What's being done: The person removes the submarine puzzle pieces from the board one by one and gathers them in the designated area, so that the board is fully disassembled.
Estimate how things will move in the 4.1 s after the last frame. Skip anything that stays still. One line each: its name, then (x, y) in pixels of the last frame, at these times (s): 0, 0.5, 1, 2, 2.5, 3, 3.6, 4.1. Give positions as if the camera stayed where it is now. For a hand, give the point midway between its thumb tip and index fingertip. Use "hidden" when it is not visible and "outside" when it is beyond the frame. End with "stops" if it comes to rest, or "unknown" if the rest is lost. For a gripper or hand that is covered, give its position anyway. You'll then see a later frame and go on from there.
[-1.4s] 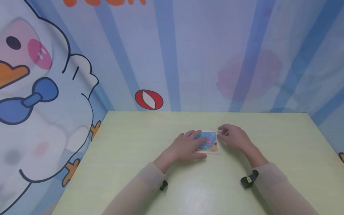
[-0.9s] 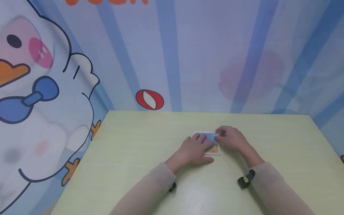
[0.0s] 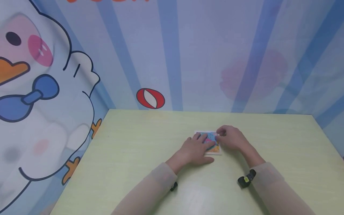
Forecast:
blue corner puzzle piece with pink spot: (214, 136) (213, 135) (219, 134) (246, 137) (253, 138) (253, 139) (252, 141) hidden
right hand: (213, 132) (213, 131) (218, 130) (242, 132) (249, 133) (251, 133) (241, 131) (220, 132)

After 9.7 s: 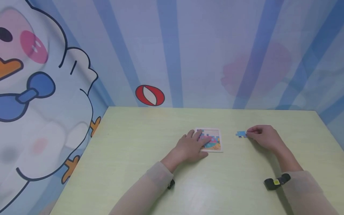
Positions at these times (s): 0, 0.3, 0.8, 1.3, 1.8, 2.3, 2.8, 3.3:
right hand: (241, 131) (240, 130) (227, 129) (208, 130) (201, 133) (201, 133) (201, 133) (205, 132)

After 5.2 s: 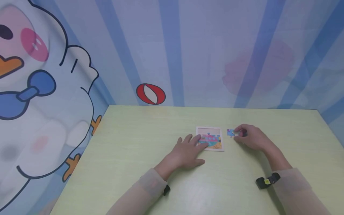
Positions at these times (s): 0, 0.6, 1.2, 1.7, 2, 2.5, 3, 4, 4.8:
blue and pink edge puzzle piece with dark spot: (217, 139) (217, 139) (217, 139) (217, 139) (217, 139) (216, 138) (219, 137) (257, 145) (258, 145)
left hand: (203, 148) (210, 150) (210, 150) unknown
right hand: (229, 133) (219, 135) (215, 137) (214, 137) (214, 137) (215, 135) (219, 133) (252, 139) (253, 139)

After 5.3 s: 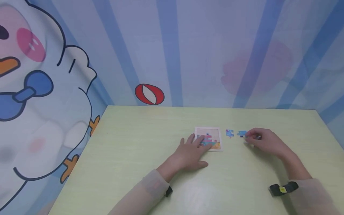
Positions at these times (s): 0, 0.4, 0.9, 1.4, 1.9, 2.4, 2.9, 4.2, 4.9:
pink center puzzle piece: (209, 139) (209, 139) (209, 139) (208, 138) (208, 138) (208, 138) (208, 138) (215, 137) (240, 141)
right hand: (238, 136) (222, 133) (209, 134) (206, 136) (207, 136) (207, 136) (206, 136) (213, 133) (235, 136)

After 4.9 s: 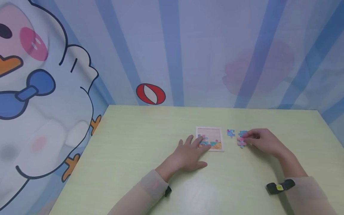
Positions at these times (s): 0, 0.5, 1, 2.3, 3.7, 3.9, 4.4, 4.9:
right hand: (236, 136) (241, 138) (240, 138) (214, 133) (201, 136) (201, 136) (202, 134) (203, 134)

